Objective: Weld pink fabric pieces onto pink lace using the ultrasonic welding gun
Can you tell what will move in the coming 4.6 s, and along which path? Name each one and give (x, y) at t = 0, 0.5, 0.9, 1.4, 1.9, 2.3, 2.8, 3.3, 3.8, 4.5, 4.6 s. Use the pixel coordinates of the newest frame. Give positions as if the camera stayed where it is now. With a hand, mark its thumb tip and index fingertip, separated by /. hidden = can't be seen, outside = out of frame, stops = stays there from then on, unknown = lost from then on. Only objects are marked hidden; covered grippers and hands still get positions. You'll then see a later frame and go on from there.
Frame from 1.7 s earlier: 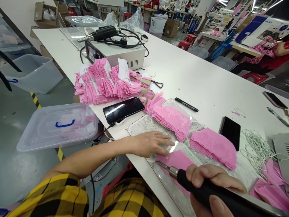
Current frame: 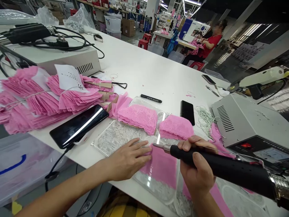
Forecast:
black ultrasonic welding gun: (221, 168) (217, 164) (272, 188) (276, 191) (279, 192) (279, 192) (276, 189) (283, 199) (279, 197) (286, 212) (285, 211)
left hand: (146, 163)/(153, 159) (145, 163)/(152, 159) (144, 163)/(155, 157) (146, 164)/(156, 158) (172, 175)/(179, 168) (173, 175)/(179, 169) (173, 174)/(178, 168) (163, 185)/(172, 181) (159, 186)/(169, 182) (160, 189)/(168, 183) (161, 190)/(169, 183)
right hand: (193, 151)/(197, 146) (191, 150)/(195, 148) (236, 168)/(238, 162) (240, 172)/(241, 165) (243, 173)/(245, 165) (243, 173)/(246, 165) (235, 169)/(238, 166) (249, 182)/(249, 173) (244, 178)/(244, 172) (255, 196)/(250, 183) (252, 194)/(249, 183)

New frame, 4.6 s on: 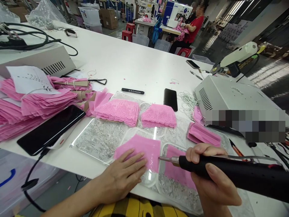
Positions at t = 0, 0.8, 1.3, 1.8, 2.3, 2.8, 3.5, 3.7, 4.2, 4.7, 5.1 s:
black ultrasonic welding gun: (233, 173) (210, 153) (202, 149) (191, 146) (189, 145) (185, 145) (169, 144) (169, 144) (163, 148) (159, 151) (152, 154)
left hand: (140, 177)/(148, 170) (116, 162)/(125, 153) (115, 165)/(123, 156) (112, 168)/(121, 158) (105, 172)/(115, 162) (105, 172)/(117, 163) (109, 175)/(118, 163) (109, 175)/(117, 163) (106, 177)/(116, 165) (107, 178)/(116, 165) (109, 178)/(117, 164)
right hand: (210, 164)/(208, 155) (186, 142)/(189, 139) (178, 140)/(181, 136) (172, 138)/(175, 135) (172, 138)/(175, 135) (170, 137)/(173, 134) (154, 138)/(156, 134) (153, 138)/(156, 135) (149, 143)/(152, 138) (146, 144)/(149, 139) (139, 149)/(141, 143)

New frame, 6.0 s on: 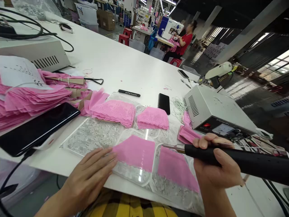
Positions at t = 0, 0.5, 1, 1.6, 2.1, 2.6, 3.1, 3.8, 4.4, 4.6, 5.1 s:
black ultrasonic welding gun: (235, 161) (235, 166) (233, 164) (235, 165) (233, 158) (234, 163) (230, 162) (234, 165) (228, 164) (233, 167) (231, 171)
left hand: (105, 168)/(119, 162) (160, 180)/(165, 176) (165, 181)/(168, 170) (165, 181)/(168, 170) (165, 181)/(168, 169) (165, 181)/(168, 170) (164, 181)/(167, 169) (163, 183)/(167, 176) (161, 185)/(167, 179) stops
right hand: (215, 152)/(216, 144) (212, 155)/(215, 150) (210, 153)/(213, 148) (213, 155)/(215, 148) (214, 150)/(214, 145) (211, 152)/(214, 147) (208, 151)/(211, 145) (212, 155)/(213, 149) (207, 155)/(209, 151) (213, 160)/(212, 154) (210, 164)/(209, 159)

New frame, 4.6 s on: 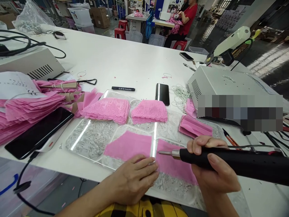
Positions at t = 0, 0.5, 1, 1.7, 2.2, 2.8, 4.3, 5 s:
black ultrasonic welding gun: (233, 163) (231, 167) (265, 170) (260, 165) (276, 173) outside outside outside
left hand: (154, 182)/(161, 175) (154, 181)/(162, 175) (155, 182)/(163, 169) (153, 182)/(163, 169) (153, 181)/(164, 170) (151, 179)/(163, 170) stops
right hand: (209, 154)/(208, 147) (205, 159)/(203, 153) (230, 154)/(234, 148) (224, 151)/(227, 147) (234, 156)/(237, 152) (256, 165)/(261, 159) (267, 174)/(269, 171) (288, 194)/(288, 189)

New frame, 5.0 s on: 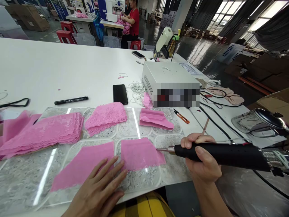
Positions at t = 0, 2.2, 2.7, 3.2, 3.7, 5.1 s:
black ultrasonic welding gun: (218, 154) (189, 197) stops
left hand: (119, 187)/(128, 172) (62, 178)/(65, 180) (61, 184)/(65, 184) (58, 196)/(61, 195) (54, 204)/(65, 190) (95, 132)/(93, 127)

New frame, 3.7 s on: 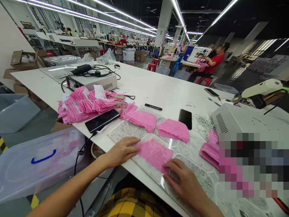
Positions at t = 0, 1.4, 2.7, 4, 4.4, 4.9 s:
pink lace piece: (174, 129) (171, 126) (171, 126) (171, 127) (173, 126) (190, 128)
left hand: (137, 153)/(141, 151) (163, 130)/(163, 127) (157, 131)/(157, 129) (164, 132)/(162, 130) (171, 132)/(166, 128) (185, 133)/(182, 133)
right hand: (166, 173)/(163, 168) (175, 134)/(173, 127) (166, 130)/(163, 127) (166, 125)/(167, 123) (176, 120)/(175, 120) (210, 127)/(205, 130)

